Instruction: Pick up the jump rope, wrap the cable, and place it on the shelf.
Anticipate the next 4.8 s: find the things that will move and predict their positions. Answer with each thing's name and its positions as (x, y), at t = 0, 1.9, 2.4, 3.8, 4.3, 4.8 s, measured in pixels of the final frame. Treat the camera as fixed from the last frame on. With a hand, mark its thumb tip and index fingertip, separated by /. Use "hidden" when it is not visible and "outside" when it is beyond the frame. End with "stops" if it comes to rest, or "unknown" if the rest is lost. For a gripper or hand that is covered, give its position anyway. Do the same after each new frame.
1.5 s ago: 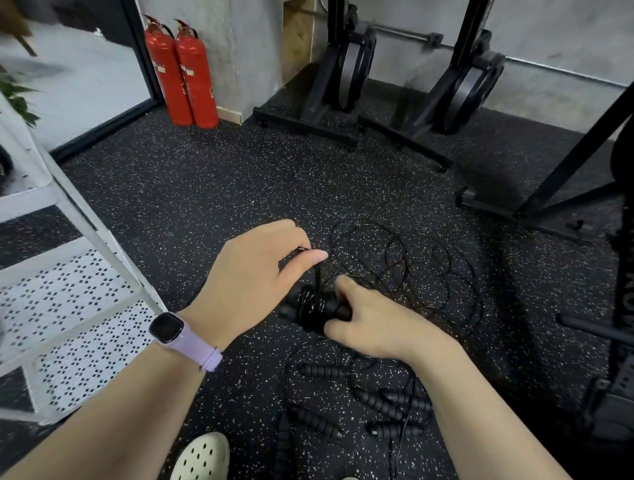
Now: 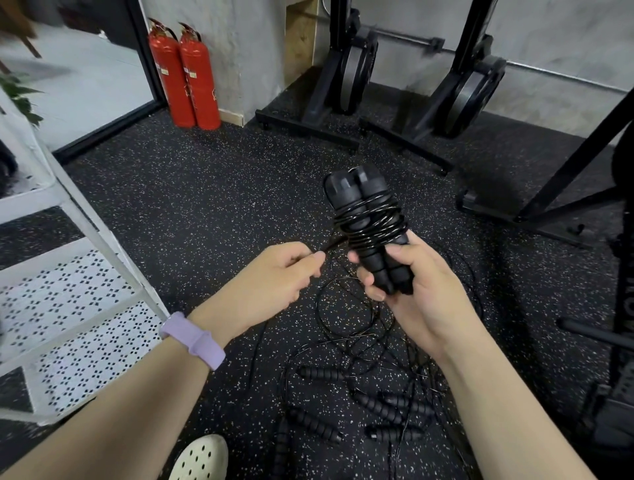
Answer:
black jump rope with foam handles: (369, 228) (330, 283) (345, 242) (318, 304) (318, 323) (334, 282)
left hand: (322, 254)/(318, 280) (315, 281)/(319, 272) (319, 254)/(328, 270) (323, 265)/(316, 287) (322, 274)/(340, 278) (321, 232)/(323, 213)
right hand: (382, 251)/(357, 231) (365, 306)/(335, 236) (369, 270)/(344, 241) (324, 320)/(301, 270) (334, 344)/(308, 326) (347, 259)/(345, 262)

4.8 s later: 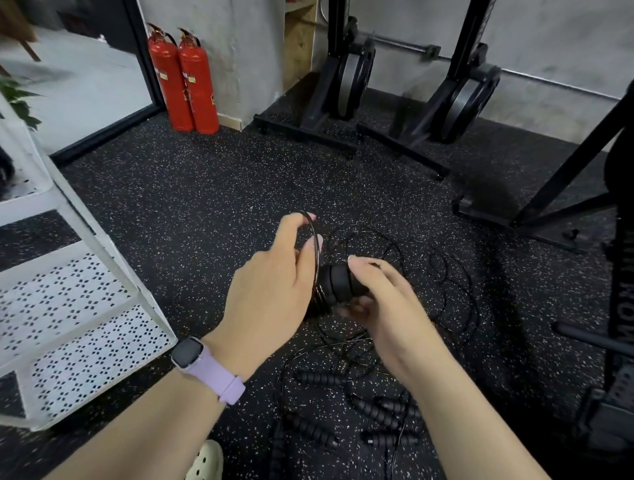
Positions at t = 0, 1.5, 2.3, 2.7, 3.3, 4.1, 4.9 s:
black jump rope with foam handles: (329, 287) (311, 273) (343, 271) (335, 271) (322, 280) (346, 301) (333, 309)
left hand: (316, 238)/(319, 219) (246, 211)/(257, 211) (303, 224)/(319, 238) (296, 215)/(294, 238) (304, 223)/(323, 228) (347, 243)/(371, 258) (337, 258)/(334, 271)
right hand: (342, 264)/(340, 267) (292, 278)/(299, 273) (352, 248)/(287, 270) (347, 254)/(294, 276) (361, 231)/(318, 249) (369, 243)/(359, 284) (358, 259)/(361, 295)

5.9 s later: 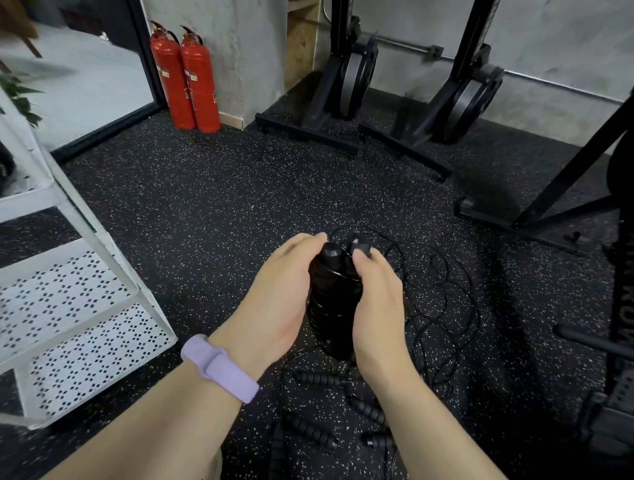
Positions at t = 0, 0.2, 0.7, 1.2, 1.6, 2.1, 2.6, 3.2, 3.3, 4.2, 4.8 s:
black jump rope with foam handles: (334, 300) (333, 295) (320, 255) (354, 240) (335, 246) (238, 215) (58, 228) (28, 301) (13, 299) (21, 298) (15, 309)
left hand: (329, 238)/(334, 252) (320, 226)/(336, 250) (314, 242)/(326, 262) (334, 255)/(347, 244) (329, 245)/(338, 247) (234, 227)/(232, 209) (43, 241)/(60, 224) (34, 305)/(47, 305) (29, 302)/(31, 305) (39, 308)/(6, 316) (114, 298)/(93, 333)
right hand: (350, 250)/(339, 247) (345, 242)/(331, 261) (327, 290)/(317, 259) (377, 232)/(353, 234) (351, 237)/(339, 229) (260, 200)/(254, 196) (78, 219)/(67, 209) (36, 291)/(44, 280) (36, 289)/(42, 271) (86, 283)/(65, 271) (154, 311)/(136, 286)

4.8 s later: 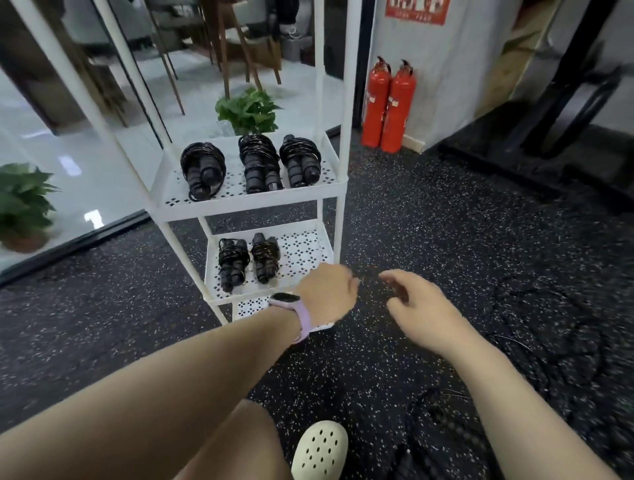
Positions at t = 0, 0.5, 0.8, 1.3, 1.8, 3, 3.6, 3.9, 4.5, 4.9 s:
black jump rope with foam handles: (431, 470) (431, 470) (431, 470) (431, 470) (433, 468) (402, 463) outside (411, 474) (500, 369) (543, 353)
left hand: (357, 275)/(342, 296) (496, 307)/(474, 329) (551, 337)/(514, 364) (464, 369)/(459, 379) (424, 417)/(405, 405) (415, 395)/(407, 412) (424, 468)/(412, 461) (439, 444)/(430, 445) (513, 332)/(505, 333) (513, 259)/(509, 281)
right hand: (391, 298)/(377, 272) (559, 363)/(542, 311) outside (602, 432)/(573, 380) (578, 423)/(552, 391) (553, 395)/(528, 376) (553, 393)/(528, 375) (550, 393)/(526, 375) (493, 338)/(503, 372) (532, 353)/(511, 329)

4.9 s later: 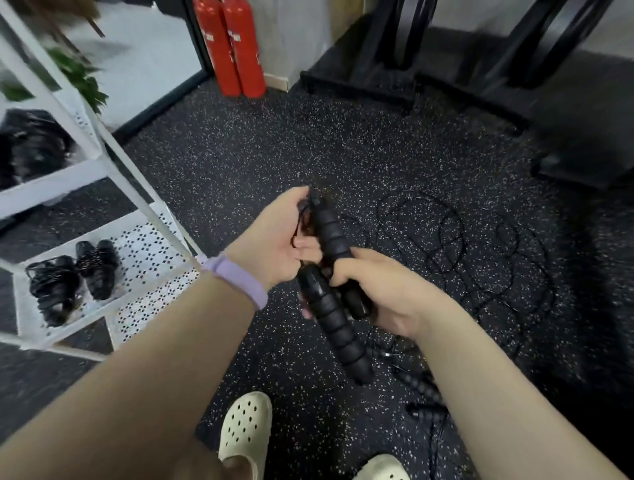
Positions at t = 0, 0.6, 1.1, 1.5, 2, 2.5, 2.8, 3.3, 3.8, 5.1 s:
black jump rope with foam handles: (334, 287) (365, 262) (368, 221) (388, 217) (386, 199) (383, 204) (383, 203) (363, 204) (355, 201) (347, 201)
left hand: (315, 194)/(312, 219) (284, 176)/(295, 180) (275, 143)/(307, 161) (361, 192)/(365, 190) (333, 157)/(361, 159) (302, 145)/(318, 162) (294, 125)/(349, 151) (311, 160)/(333, 176) (324, 195)/(348, 193) (351, 153)/(348, 225)
right hand: (331, 288)/(304, 273) (366, 278)/(331, 264) (364, 241)/(337, 235) (382, 242)/(361, 224) (381, 237)/(361, 220) (374, 243)/(364, 232) (390, 242)/(349, 231) (363, 235)/(334, 231) (348, 233)/(341, 224) (336, 254)/(330, 171)

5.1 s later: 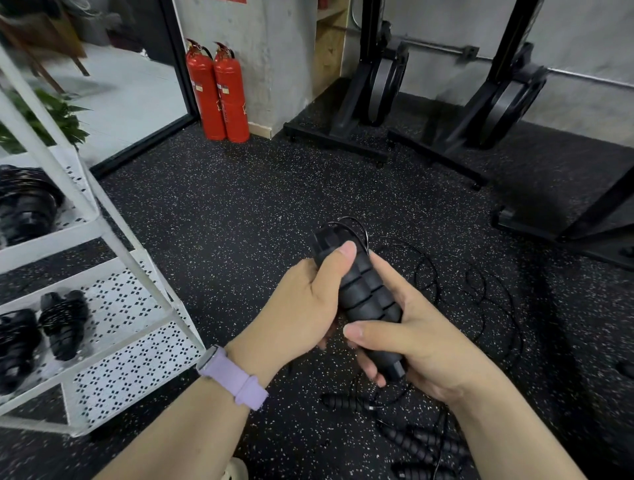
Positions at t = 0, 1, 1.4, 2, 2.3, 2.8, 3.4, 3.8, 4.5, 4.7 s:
black jump rope with foam handles: (361, 295) (371, 321) (344, 373) (370, 317) (358, 313) (401, 275) (440, 286) (340, 364) (397, 279) (400, 279)
left hand: (355, 238)/(347, 297) (357, 281)/(318, 301) (354, 313)/(327, 318) (352, 272)/(355, 280) (350, 268)/(348, 274) (338, 249)/(338, 287) (341, 261)/(308, 287) (335, 248)/(311, 271) (361, 276)/(336, 302) (359, 262)/(336, 296)
right hand: (342, 333)/(336, 253) (366, 363)/(358, 276) (367, 422)/(316, 340) (372, 378)/(367, 259) (349, 369)/(356, 248) (380, 320)/(387, 239) (424, 318)/(445, 249) (366, 407)/(321, 324) (377, 323)/(389, 231) (380, 321)/(382, 241)

